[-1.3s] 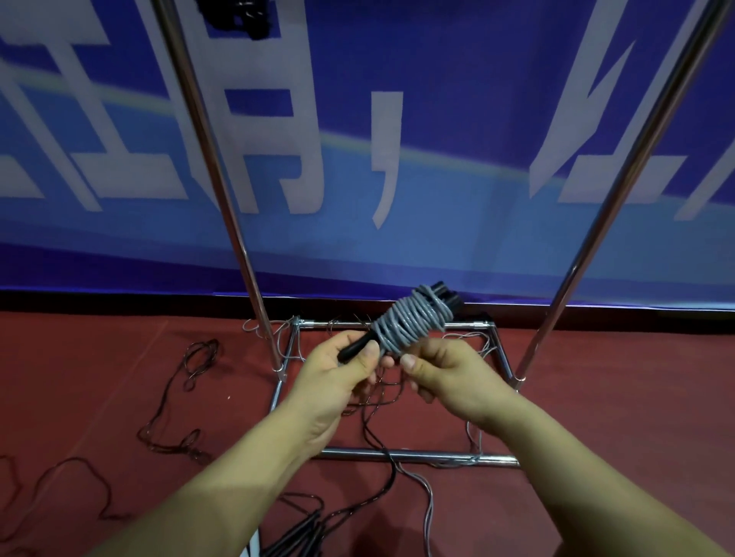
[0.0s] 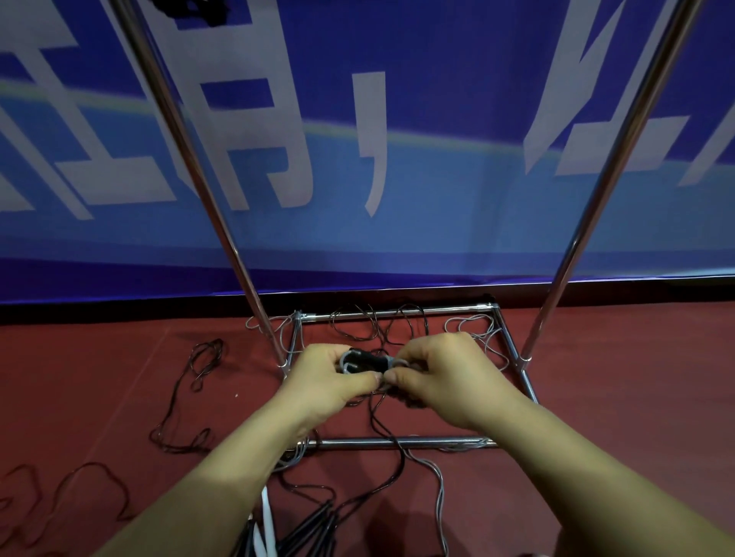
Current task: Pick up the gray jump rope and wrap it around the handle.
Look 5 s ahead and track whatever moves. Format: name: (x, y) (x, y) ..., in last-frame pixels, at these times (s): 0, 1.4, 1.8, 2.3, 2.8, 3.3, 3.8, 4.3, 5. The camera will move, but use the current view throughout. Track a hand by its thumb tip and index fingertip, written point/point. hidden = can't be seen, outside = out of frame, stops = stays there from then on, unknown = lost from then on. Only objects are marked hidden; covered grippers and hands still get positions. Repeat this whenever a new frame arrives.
gray jump rope with black handles: (367, 363) (376, 370) (381, 356) (389, 383) (400, 393) (393, 397) (387, 399) (383, 395) (396, 375)
left hand: (385, 378)/(380, 368) (366, 322)/(387, 332) (373, 310)/(380, 340) (386, 324)/(380, 359) (404, 319)/(402, 352) (407, 336)/(397, 357) (400, 333)/(389, 361) (387, 327)/(408, 341) (404, 325)/(406, 342)
right hand: (385, 371)/(395, 378) (389, 324)/(388, 334) (394, 305)/(395, 308) (392, 309)/(394, 321) (405, 307)/(419, 318) (402, 315)/(413, 326) (400, 330)/(409, 334) (400, 314)/(378, 326) (432, 275)/(418, 303)

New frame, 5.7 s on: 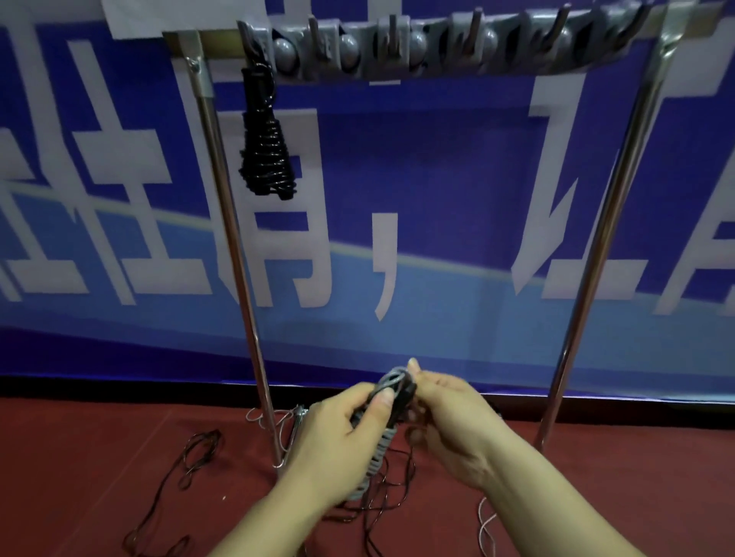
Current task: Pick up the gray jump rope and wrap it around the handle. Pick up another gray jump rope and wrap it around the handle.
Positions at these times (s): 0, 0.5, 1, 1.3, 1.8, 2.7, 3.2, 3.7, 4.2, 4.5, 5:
gray jump rope with black handles: (382, 434) (380, 258) (314, 194) (306, 146) (322, 145) (328, 134) stops
gray jump rope with black handles: outside outside outside outside outside outside outside outside outside outside (420, 516)
left hand: (389, 390)/(393, 403) (373, 245)/(375, 260) (295, 124)/(309, 127) (281, 67)/(297, 89) (303, 74)/(317, 88) (350, 323)/(352, 340) (403, 554)/outside outside outside outside (442, 506)/(439, 516)
right hand: (401, 356)/(391, 390) (436, 177)/(414, 214) (324, 90)/(309, 95) (302, 31)/(292, 47) (327, 49)/(320, 72) (412, 350)/(409, 356) outside outside outside outside (463, 446)/(460, 480)

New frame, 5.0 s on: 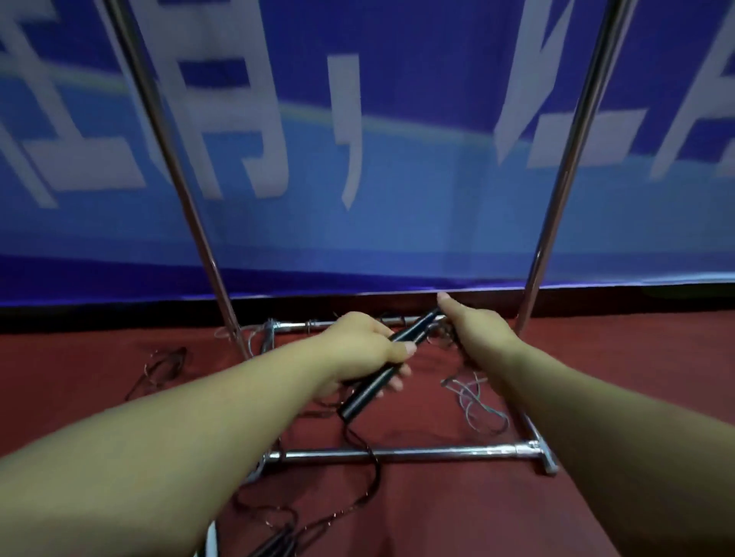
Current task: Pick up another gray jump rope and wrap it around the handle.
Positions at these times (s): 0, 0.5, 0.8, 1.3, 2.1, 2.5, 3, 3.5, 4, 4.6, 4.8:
gray jump rope with black handles: (390, 363) (371, 283) (370, 279) (327, 267) (332, 267) (308, 259) (265, 273) (232, 255) (212, 236) (314, 295) (328, 284)
left hand: (415, 347)/(411, 358) (394, 274)/(390, 273) (387, 276)/(371, 278) (304, 244)/(300, 265) (287, 309)/(295, 316) (299, 281)/(341, 318) (283, 258)/(321, 296) (288, 259)/(313, 278) (268, 258)/(277, 258) (322, 325)/(330, 332) (330, 318)/(345, 316)
right hand: (439, 291)/(436, 328) (441, 220)/(425, 253) (429, 248)/(424, 271) (388, 251)/(378, 269) (393, 275)/(384, 265) (368, 247)/(353, 255) (309, 261)/(297, 289) (304, 265)/(285, 270) (299, 280)/(304, 315) (360, 229)/(359, 246) (367, 223)/(369, 271)

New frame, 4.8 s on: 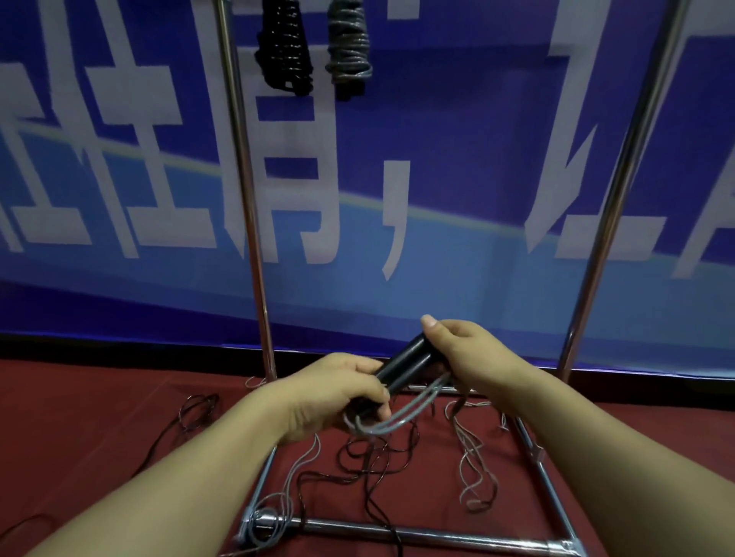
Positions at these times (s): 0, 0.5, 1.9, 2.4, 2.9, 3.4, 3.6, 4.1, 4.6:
gray jump rope with black handles: (399, 371) (391, 360) (370, 421) (392, 419) (404, 380) (339, 340) (331, 344) (354, 396) (385, 443)
left hand: (387, 394)/(400, 394) (395, 363)/(390, 386) (362, 434)/(359, 460) (389, 410)/(385, 457) (394, 385)/(396, 417) (333, 345)/(333, 378) (322, 348)/(315, 382) (355, 404)/(346, 404) (381, 455)/(373, 463)
right hand: (421, 313)/(418, 353) (416, 307)/(419, 345) (459, 351)/(465, 368) (476, 339)/(478, 353) (461, 343)/(480, 361) (427, 374)/(433, 384) (433, 375)/(457, 388) (433, 359)/(449, 368) (422, 359)/(434, 364)

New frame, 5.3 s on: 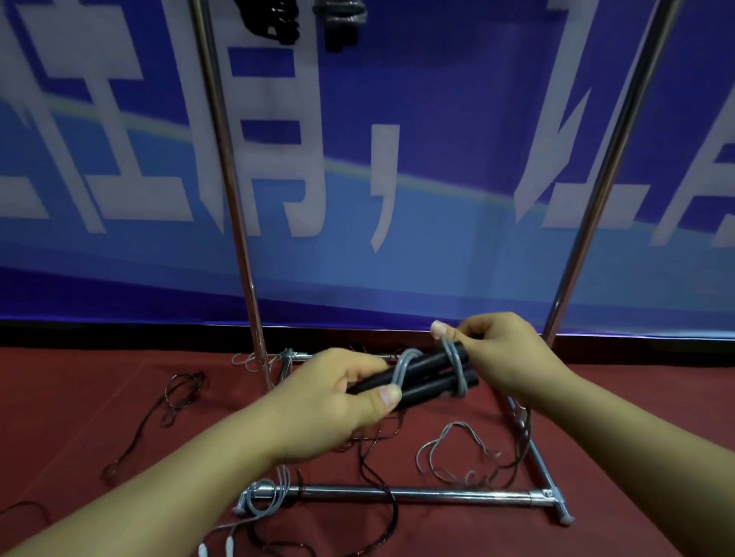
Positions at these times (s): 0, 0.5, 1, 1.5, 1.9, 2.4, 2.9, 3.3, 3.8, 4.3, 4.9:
gray jump rope with black handles: (404, 379) (358, 326) (329, 350) (354, 369) (405, 394) (422, 387) (374, 326) (364, 349) (372, 352) (348, 367) (435, 418)
left hand: (400, 392)/(380, 414) (349, 335)/(340, 375) (327, 351)/(315, 375) (349, 369)/(336, 391) (405, 399)/(392, 408) (419, 393)/(402, 419) (371, 333)/(377, 359) (362, 353)/(362, 365) (369, 357)/(368, 355) (346, 373)/(340, 375) (428, 426)/(414, 424)
right hand: (433, 322)/(458, 356) (393, 350)/(414, 376) (389, 377)/(417, 399) (397, 348)/(436, 378) (424, 321)/(455, 351) (432, 329)/(456, 353) (399, 351)/(394, 357) (393, 356)/(405, 373) (408, 360)/(428, 380) (410, 351)/(438, 377) (428, 342)/(433, 345)

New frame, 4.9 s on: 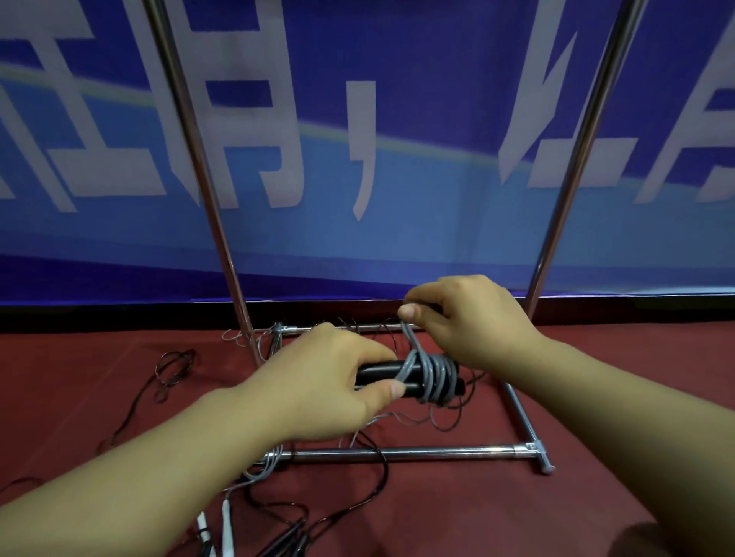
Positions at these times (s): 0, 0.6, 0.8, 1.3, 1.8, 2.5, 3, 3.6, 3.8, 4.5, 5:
gray jump rope with black handles: (408, 377) (381, 291) (345, 274) (315, 305) (325, 317) (389, 367) (413, 328) (348, 280) (338, 286) (325, 317) (366, 381)
left hand: (399, 383)/(387, 383) (368, 294)/(370, 323) (328, 277)/(338, 314) (308, 303)/(305, 330) (327, 317)/(321, 331) (383, 370)/(359, 375) (393, 335)/(408, 329) (345, 308)/(352, 289) (334, 310)/(336, 328) (326, 332)/(322, 327) (362, 389)/(361, 382)
right hand: (400, 303)/(409, 306) (404, 300)/(418, 329) (376, 316)/(401, 348) (358, 350)/(382, 369) (365, 337)/(382, 357) (391, 311)/(402, 324) (409, 327)/(416, 338) (382, 326)/(380, 346) (380, 330)/(376, 344) (379, 331)/(386, 346) (378, 326)/(381, 330)

